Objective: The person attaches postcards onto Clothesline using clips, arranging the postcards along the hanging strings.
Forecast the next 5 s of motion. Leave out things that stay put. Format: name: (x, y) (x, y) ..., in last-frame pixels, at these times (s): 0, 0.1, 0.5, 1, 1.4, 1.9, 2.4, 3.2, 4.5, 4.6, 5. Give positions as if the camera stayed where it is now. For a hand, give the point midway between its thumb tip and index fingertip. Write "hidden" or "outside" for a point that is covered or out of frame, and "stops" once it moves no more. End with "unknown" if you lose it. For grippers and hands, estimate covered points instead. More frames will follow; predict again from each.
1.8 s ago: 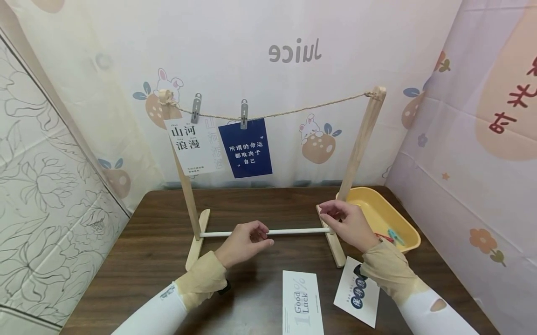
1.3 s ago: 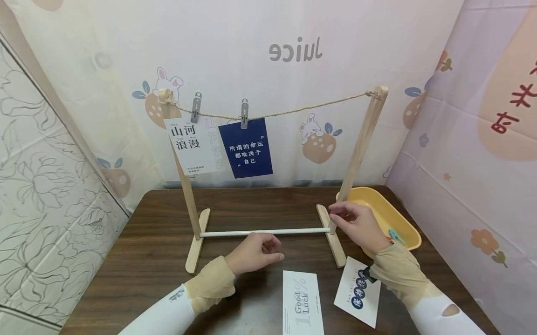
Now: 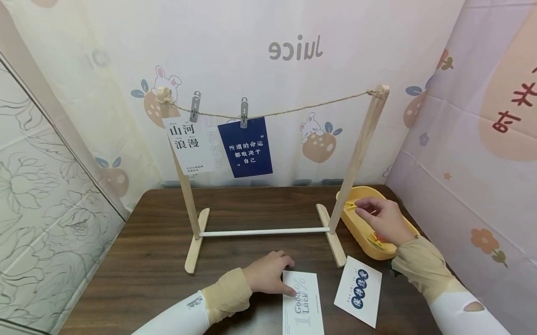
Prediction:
white Good Luck postcard: (302, 303) (302, 303) (302, 303) (302, 304) (300, 301) (293, 300) (293, 299) (292, 294) (288, 265) (288, 261) (288, 252)
red clothespin: (381, 239) (381, 239) (381, 239) (381, 239) (381, 239) (381, 239) (387, 240) (386, 240) (375, 215) (375, 213) (376, 209)
left hand: (303, 283) (303, 284) (304, 285) (303, 290) (302, 289) (299, 290) (298, 289) (298, 274) (292, 251) (292, 250) (290, 242)
right hand: (365, 208) (366, 207) (369, 209) (372, 215) (379, 221) (388, 231) (390, 236) (388, 237) (381, 220) (381, 218) (380, 215)

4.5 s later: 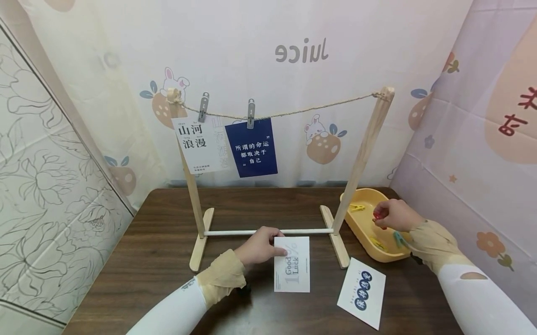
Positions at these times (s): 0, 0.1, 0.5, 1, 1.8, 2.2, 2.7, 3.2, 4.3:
white Good Luck postcard: (292, 264) (292, 261) (291, 252) (292, 240) (293, 220) (293, 213) (293, 203) (295, 193) (297, 179)
red clothespin: (379, 216) (379, 214) (379, 210) (378, 206) (375, 197) (375, 194) (373, 188) (366, 185) (353, 164)
left hand: (295, 251) (295, 250) (294, 242) (295, 231) (295, 211) (295, 206) (297, 194) (298, 185) (300, 169)
right hand: (386, 222) (385, 220) (384, 217) (381, 212) (381, 203) (382, 201) (379, 197) (374, 192) (359, 170)

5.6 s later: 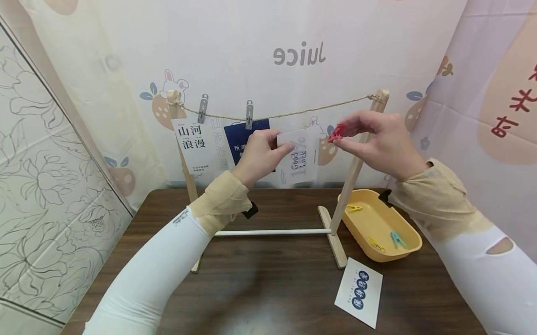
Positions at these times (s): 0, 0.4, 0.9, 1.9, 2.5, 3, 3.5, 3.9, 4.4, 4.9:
white Good Luck postcard: (298, 157) (299, 152) (298, 148) stops
red clothespin: (336, 133) (334, 123) (327, 112) (306, 104) (304, 110) stops
left hand: (302, 144) (302, 139) (302, 137) (301, 132) (300, 134) (300, 135) (298, 138) (292, 149) (288, 158) (290, 170)
right hand: (346, 137) (342, 126) (339, 114) (317, 102) (314, 105) (311, 106) (310, 105) (314, 106) (322, 106) (331, 122)

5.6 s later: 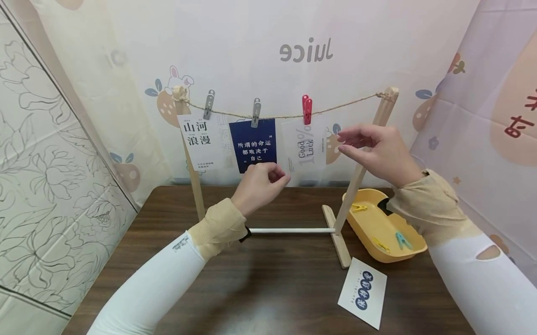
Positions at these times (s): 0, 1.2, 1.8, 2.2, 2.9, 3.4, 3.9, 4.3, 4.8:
left hand: (296, 180) (302, 206) (308, 220) (311, 228) (318, 246) (326, 261) (335, 276) (343, 287) (351, 299)
right hand: (347, 143) (357, 177) (362, 189) (366, 195) (373, 202) (375, 214) (380, 226) (385, 236) (386, 240)

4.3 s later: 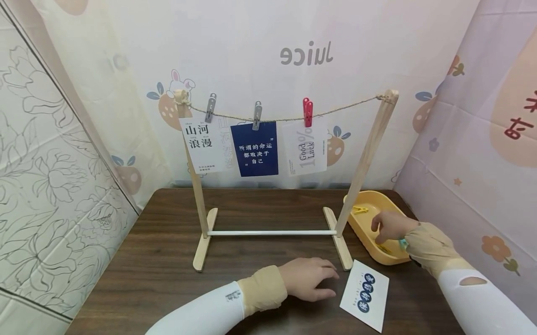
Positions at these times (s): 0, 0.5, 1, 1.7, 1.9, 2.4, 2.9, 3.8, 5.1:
white postcard with four blue circles: (366, 295) (366, 295) (365, 295) (361, 297) (352, 297) (330, 296) (324, 290) (317, 289) (306, 261)
yellow clothespin: (383, 248) (383, 248) (385, 248) (386, 248) (387, 248) (386, 247) (381, 240) (372, 228) (373, 219)
left hand: (345, 290) (353, 301) (364, 310) (360, 314) (349, 312) (330, 306) (333, 296) (325, 290) (318, 255)

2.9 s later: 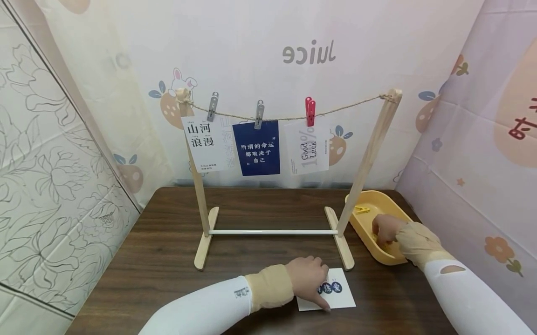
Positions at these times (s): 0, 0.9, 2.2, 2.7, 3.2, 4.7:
white postcard with four blue circles: (325, 289) (318, 288) (307, 260) (310, 245) (315, 230) (324, 195)
yellow clothespin: (382, 240) (373, 228) (375, 219) (373, 214) (374, 203) (370, 170)
left hand: (334, 296) (326, 290) (319, 254) (320, 240) (321, 228) (324, 195)

